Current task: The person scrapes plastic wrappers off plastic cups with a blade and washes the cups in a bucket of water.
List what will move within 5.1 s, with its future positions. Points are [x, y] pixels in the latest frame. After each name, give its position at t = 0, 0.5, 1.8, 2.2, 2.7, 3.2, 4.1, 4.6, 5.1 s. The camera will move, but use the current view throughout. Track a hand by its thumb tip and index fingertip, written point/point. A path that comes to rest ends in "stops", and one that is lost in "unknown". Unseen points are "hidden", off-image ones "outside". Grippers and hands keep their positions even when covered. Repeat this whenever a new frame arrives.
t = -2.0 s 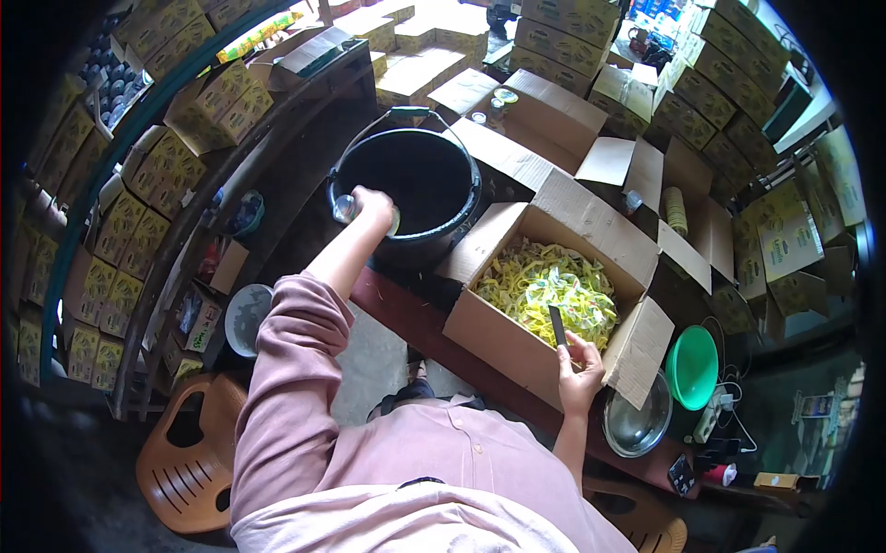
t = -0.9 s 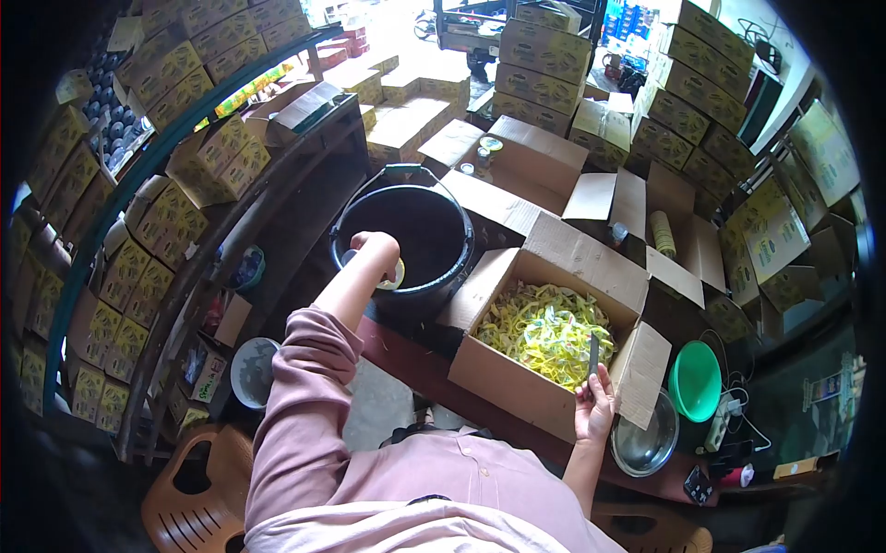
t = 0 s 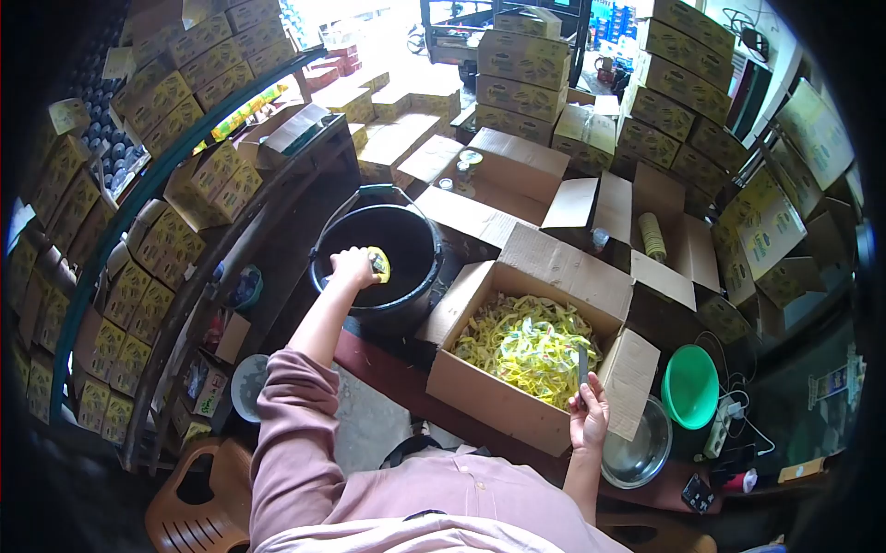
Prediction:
clear plastic cup with yellow rim: [371, 264] [382, 250] [556, 323] [562, 327] [574, 347] [577, 356] [577, 343] [578, 369] [574, 357]
flat metal blade: [583, 366] [591, 367] [583, 322] [583, 331] [593, 341] [594, 349] [606, 346] [598, 354] [584, 343]
left hand: [380, 284]/[362, 255] [394, 261]/[368, 240] [554, 349]/[557, 293] [555, 355]/[557, 302] [569, 375]/[572, 323] [569, 390]/[585, 359] [579, 373]/[583, 329] [569, 400]/[588, 379] [560, 385]/[583, 332]
right hand: [584, 386]/[591, 373] [592, 390]/[599, 375] [605, 339]/[602, 324] [604, 348]/[603, 335] [599, 352]/[602, 332] [606, 354]/[606, 337] [610, 347]/[616, 322] [602, 357]/[607, 332] [609, 345]/[607, 339]

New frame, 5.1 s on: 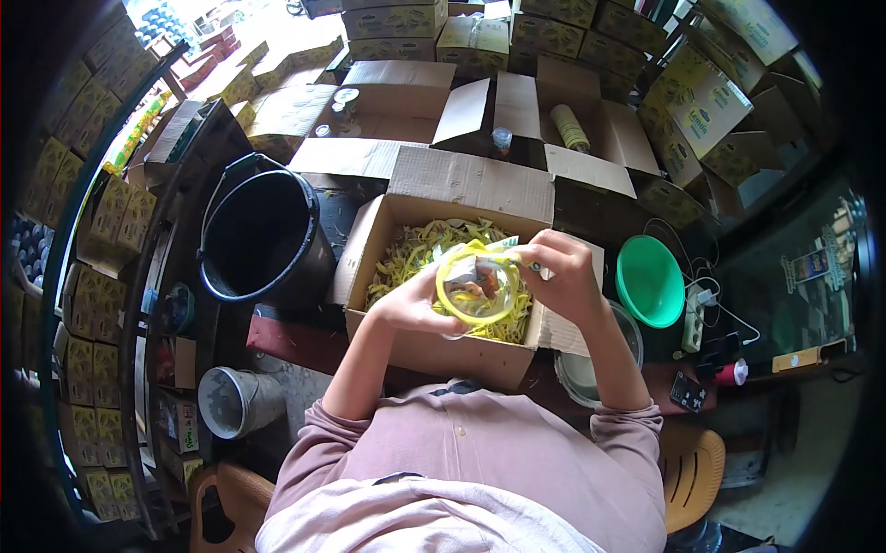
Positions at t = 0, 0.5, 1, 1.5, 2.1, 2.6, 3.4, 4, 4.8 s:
clear plastic cup with yellow rim: [476, 288] [456, 274] [443, 265] [440, 265] [443, 266] [449, 267] [460, 274] [474, 288] [474, 285]
flat metal blade: [485, 267] [528, 258] [519, 262] [503, 269] [480, 280] [478, 271] [484, 272] [488, 278] [483, 269]
left hand: [464, 329]/[483, 253] [445, 316]/[456, 239] [440, 307]/[433, 225] [441, 304]/[421, 228] [442, 301]/[430, 231] [445, 295]/[435, 230] [457, 313]/[444, 240] [469, 332]/[461, 252] [475, 318]/[479, 244]
right hand: [521, 262]/[514, 256] [546, 268]/[540, 232] [543, 282]/[525, 243] [543, 271]/[530, 240] [513, 297]/[504, 279] [505, 289]/[495, 271] [506, 287]/[499, 272] [507, 284]/[501, 276] [508, 279]/[504, 266]

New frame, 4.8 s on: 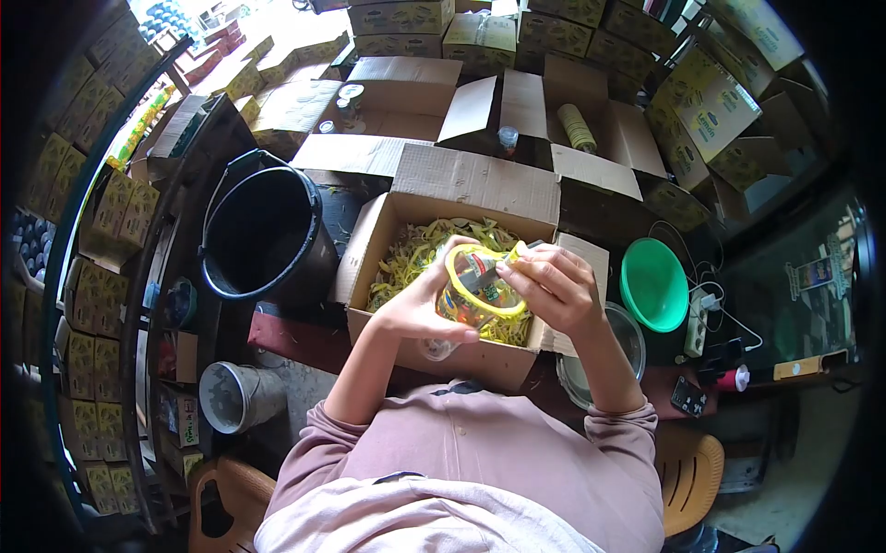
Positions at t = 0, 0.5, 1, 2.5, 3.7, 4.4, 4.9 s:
clear plastic cup with yellow rim: [478, 290] [481, 280] [479, 311] [468, 272] [484, 293] [481, 294] [486, 302]
flat metal blade: [487, 274] [494, 273] [493, 282] [523, 276] [527, 262] stops
left hand: [478, 324]/[484, 248] [486, 318]/[482, 255] [474, 349]/[507, 307] [496, 308]/[466, 236] [494, 326]/[488, 258] [491, 331]/[487, 261] [490, 341]/[496, 272]
right hand: [512, 284]/[508, 271] [514, 283]/[517, 272] [512, 276]/[512, 265] [514, 299]/[523, 290] [525, 288]/[530, 272] [523, 291]/[529, 282] [525, 292]/[531, 281]

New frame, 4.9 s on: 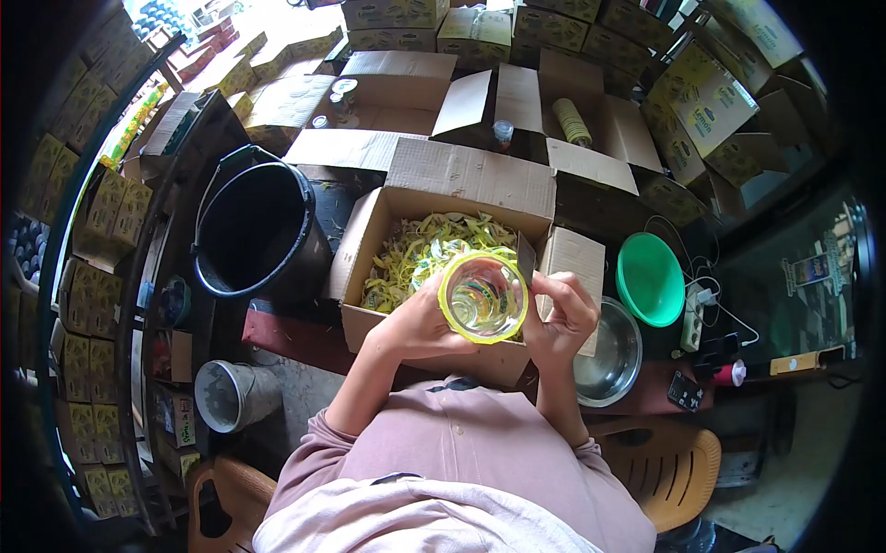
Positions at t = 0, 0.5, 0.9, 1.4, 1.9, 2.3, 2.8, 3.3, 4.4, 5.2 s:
clear plastic cup with yellow rim: [483, 297] [479, 295] [472, 295] [467, 289] [455, 266] [461, 271] [468, 280] [468, 281] [466, 284] [480, 279]
flat metal blade: [526, 263] [523, 263] [516, 260] [510, 256] [508, 265] [509, 263] [514, 259] [522, 272] [529, 273] [529, 275]
left hand: [488, 337]/[493, 266] [483, 338]/[491, 268] [487, 338]/[491, 271] [480, 327]/[484, 261] [477, 299]/[461, 229] [486, 305]/[470, 239] [484, 322]/[480, 252] [484, 321]/[480, 249] [484, 328]/[476, 242] [506, 315]/[490, 246]
right hand: [522, 287]/[529, 276] [520, 290]/[528, 277] [514, 287]/[521, 274] [510, 283]/[516, 268] [507, 284]/[513, 272] [505, 285]/[511, 273] [512, 282]/[517, 269] [511, 295]/[521, 290] stops

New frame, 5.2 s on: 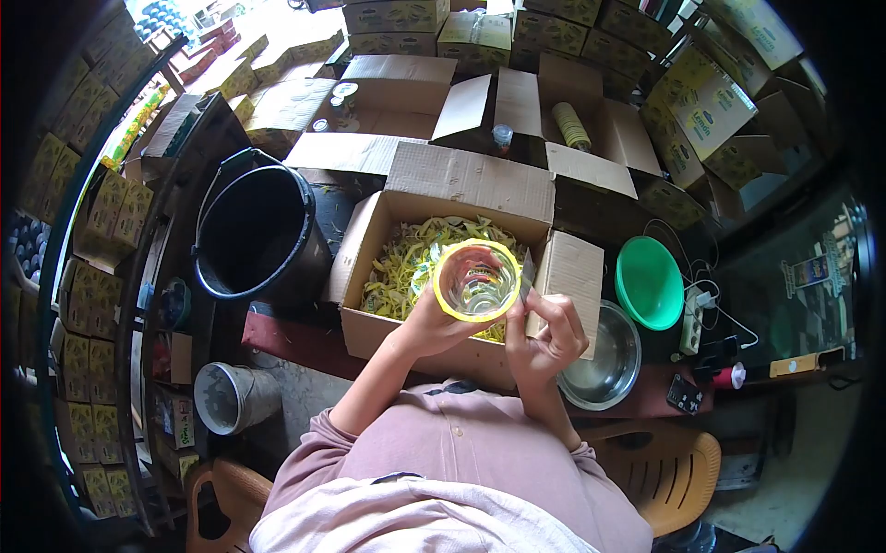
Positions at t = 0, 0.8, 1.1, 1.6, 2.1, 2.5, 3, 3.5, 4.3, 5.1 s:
left hand: [504, 319]/[488, 250] [492, 322]/[486, 256] [491, 334]/[492, 266] [499, 333]/[481, 248] [502, 328]/[477, 252] [500, 315]/[485, 253] [497, 314]/[481, 248] [500, 322]/[479, 259] [489, 337]/[491, 267] [484, 308]/[485, 248]

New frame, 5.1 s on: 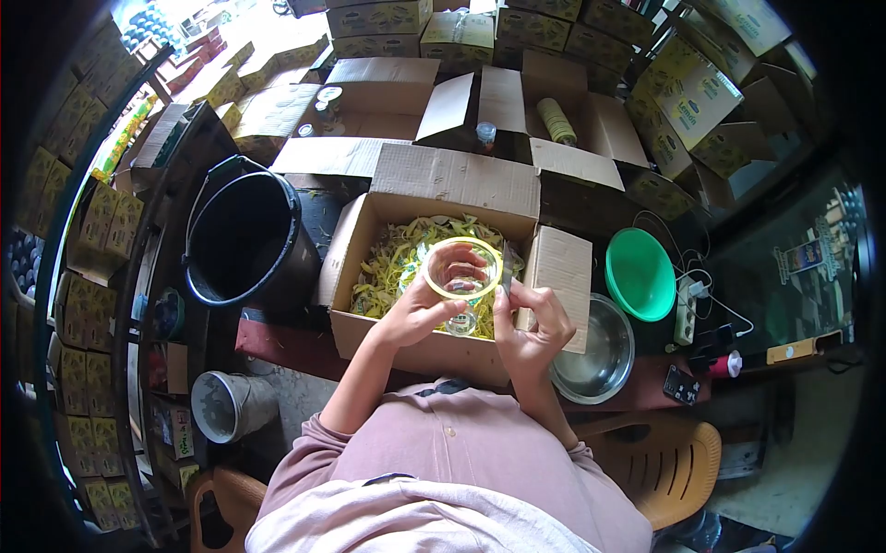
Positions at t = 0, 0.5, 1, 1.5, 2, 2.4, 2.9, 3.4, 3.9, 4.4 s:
clear plastic cup with yellow rim: [462, 275] [466, 278] [465, 283] [460, 282] [461, 283] [460, 284] [453, 270] [460, 268] [463, 273] [431, 284]
flat metal blade: [507, 271] [507, 260] [506, 262] [503, 267] [511, 268] [505, 270] [514, 267] [503, 264] [508, 253] [471, 254]
left hand: [468, 305]/[467, 244] [472, 312]/[473, 253] [470, 318]/[476, 259] [478, 316]/[474, 257] [475, 316]/[473, 255] [473, 320]/[468, 260] [461, 298]/[461, 240] [478, 303]/[465, 245] [473, 306]/[462, 251] [442, 314]/[433, 259]
right hand: [504, 294]/[511, 284] [506, 288]/[511, 274] [504, 288]/[509, 278] [500, 293]/[506, 285] [503, 292]/[511, 289] [500, 296]/[507, 289] [505, 292]/[513, 288] [499, 290]/[505, 286] [502, 281]/[508, 276] [468, 282]/[475, 273]

